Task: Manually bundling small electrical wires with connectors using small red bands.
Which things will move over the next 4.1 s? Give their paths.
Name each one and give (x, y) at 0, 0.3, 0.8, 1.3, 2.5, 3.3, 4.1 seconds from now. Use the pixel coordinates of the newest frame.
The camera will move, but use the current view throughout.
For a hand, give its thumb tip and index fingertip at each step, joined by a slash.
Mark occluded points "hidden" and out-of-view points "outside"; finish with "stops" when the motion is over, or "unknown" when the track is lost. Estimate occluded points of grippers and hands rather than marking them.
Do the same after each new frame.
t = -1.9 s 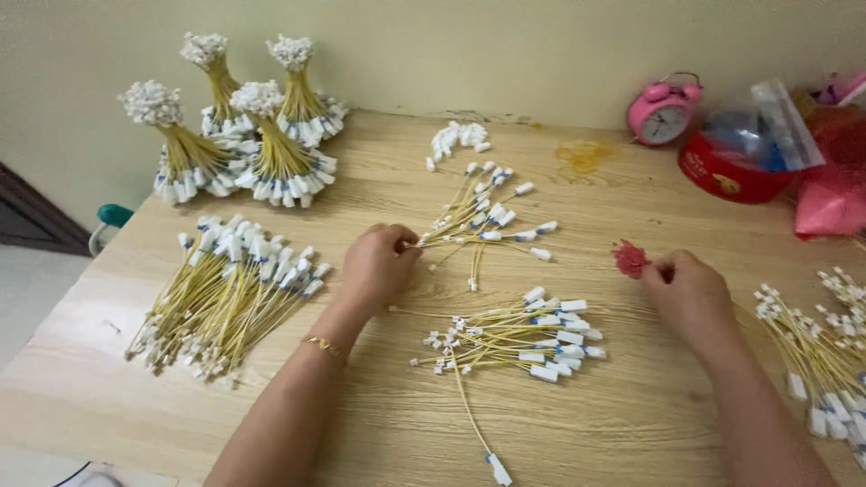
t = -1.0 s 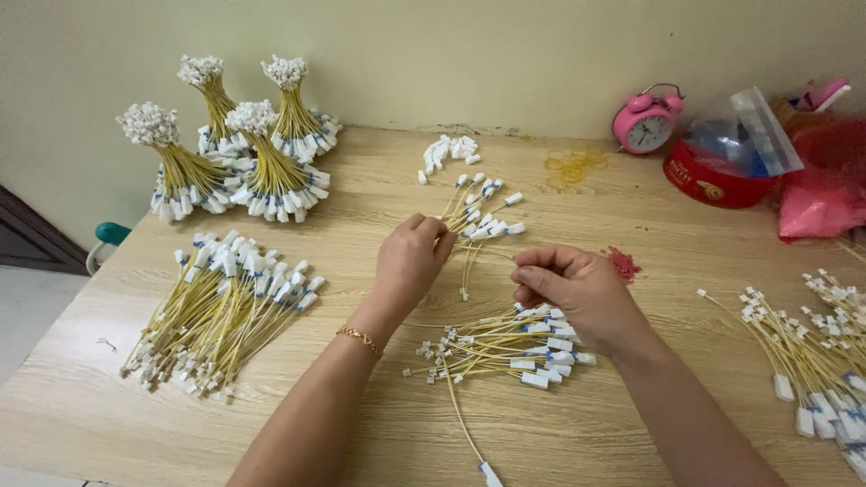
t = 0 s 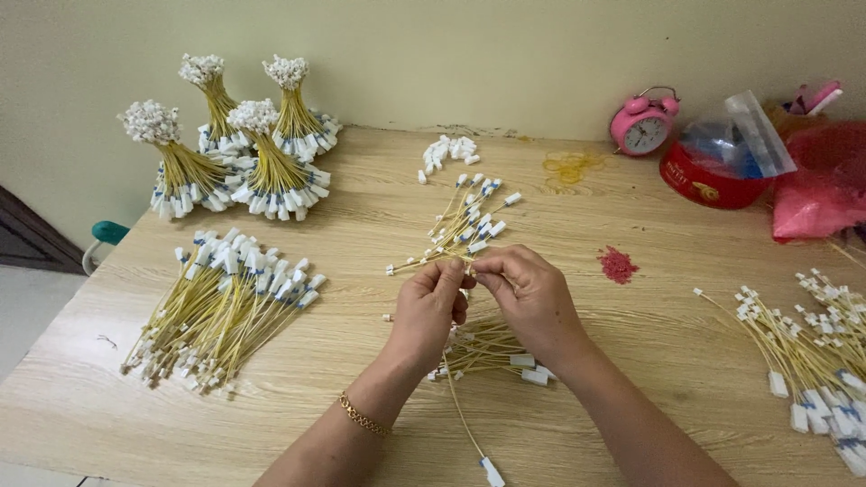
tiny red band: hidden hidden hidden hidden hidden (630, 279) (585, 267)
left hand: (457, 261)/(470, 282) (460, 262)/(471, 282) (458, 261)/(468, 278) (459, 261)/(470, 277) (377, 206)/(393, 219) (411, 293)/(398, 283) (395, 278)/(398, 278)
right hand: (477, 276)/(473, 267) (475, 275)/(469, 268) (474, 275)/(473, 270) (476, 274)/(472, 270) (615, 264)/(614, 260) (635, 279)/(644, 277) (597, 267)/(588, 264)

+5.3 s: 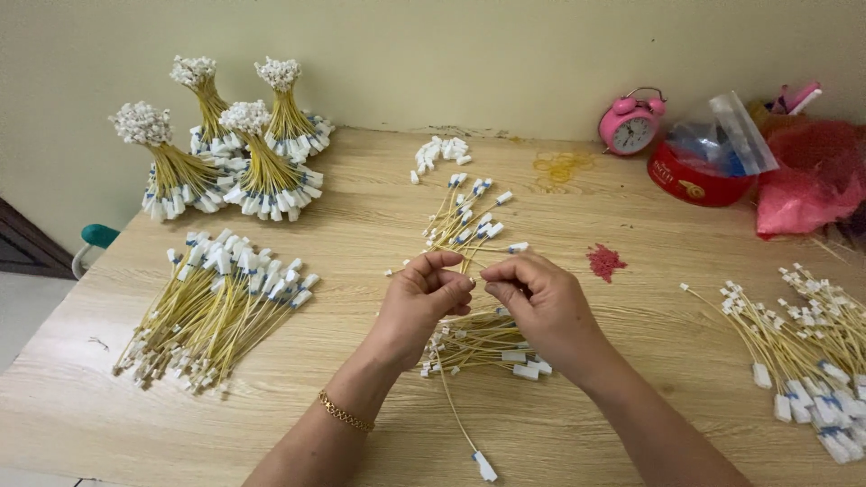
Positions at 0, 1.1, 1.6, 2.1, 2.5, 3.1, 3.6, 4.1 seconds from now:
tiny red band: hidden hidden hidden hidden (618, 266) (611, 271) (592, 250) (497, 271)
left hand: (464, 279)/(462, 261) (470, 295)/(469, 266) (447, 311)/(454, 296) (406, 286)/(399, 279) (421, 253)/(424, 246) (430, 245)/(429, 240) (427, 250)/(424, 244) (436, 261)/(436, 261)
right hand: (490, 287)/(484, 279) (490, 298)/(481, 294) (520, 278)/(516, 272) (621, 257)/(624, 262) (625, 270)/(625, 270) (610, 282)/(623, 284) (598, 266)/(589, 265) (503, 273)/(496, 275)

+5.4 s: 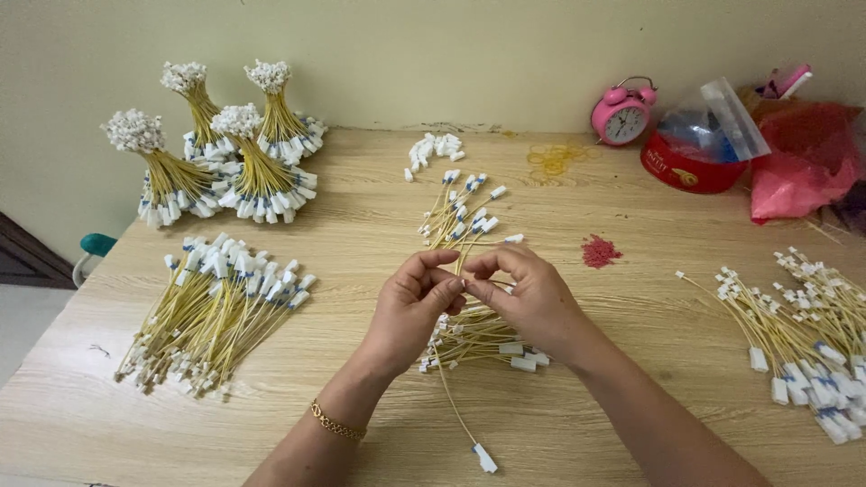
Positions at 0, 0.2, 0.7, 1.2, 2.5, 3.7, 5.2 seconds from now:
left hand: (455, 280)/(458, 259) (455, 281)/(456, 258) (449, 277)/(452, 251) (453, 280)/(456, 256) (458, 285)/(460, 258) (462, 290)/(464, 263) (414, 286)/(403, 276)
right hand: (467, 285)/(469, 278) (467, 290)/(470, 286) (468, 283)/(465, 281) (469, 288)/(465, 285) (474, 291)/(475, 282) (472, 291)/(467, 290) (614, 320)/(599, 315)

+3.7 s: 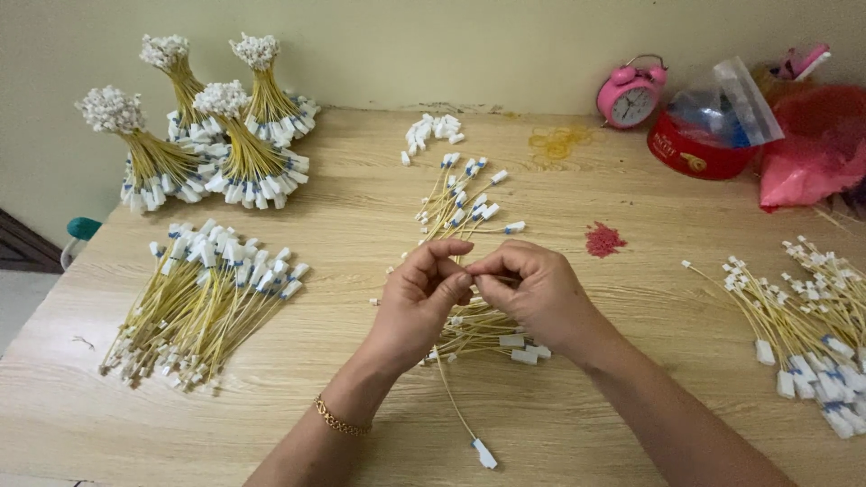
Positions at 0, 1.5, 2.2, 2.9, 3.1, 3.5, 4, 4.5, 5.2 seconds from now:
bunch of yellow wires with white connectors: (476, 331) (476, 331) (476, 331) (476, 331) (476, 331) (476, 331) (476, 331) (476, 331) (498, 324)
yellow wire with white connectors: hidden (449, 243) (456, 237) (467, 239) (471, 244) (478, 245) (478, 260) (481, 271) hidden
tiny red band: hidden (610, 305) (515, 263) (465, 259) (468, 262) (475, 271) (478, 277) hidden hidden
left hand: (468, 278)/(470, 251) (417, 273)/(406, 262) (429, 262)/(421, 258) (448, 254)/(458, 245) (454, 264)/(462, 252) (463, 273)/(464, 250) (464, 276)/(463, 250) (470, 282)/(473, 261) (405, 320)/(406, 304)
right hand: (478, 280)/(473, 279) (623, 312)/(607, 306) (525, 270)/(519, 263) (471, 268)/(468, 255) (473, 270)/(473, 260) (481, 276)/(481, 271) (488, 283)/(477, 279) (488, 285)/(479, 279) (456, 420)/(462, 289)

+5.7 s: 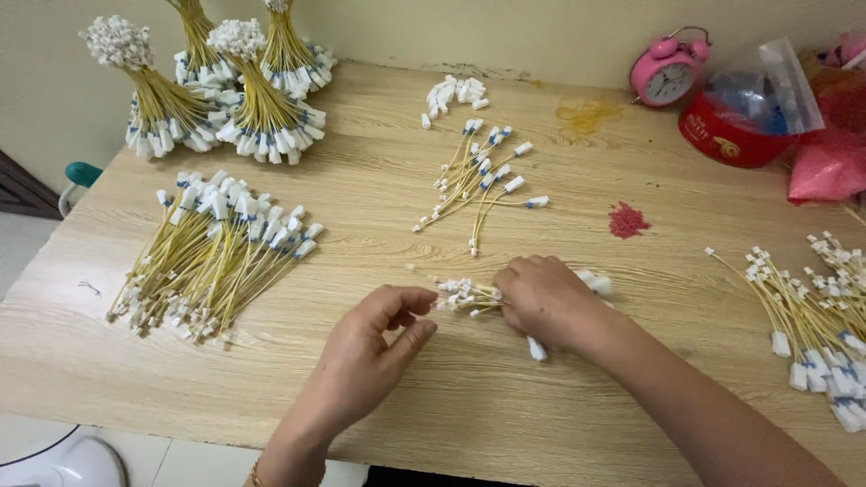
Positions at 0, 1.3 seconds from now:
bunch of yellow wires with white connectors: (521, 298) (593, 247)
left hand: (432, 325)/(430, 302) (488, 332)/(487, 293)
right hand: (509, 307)/(511, 297) (589, 226)/(576, 219)

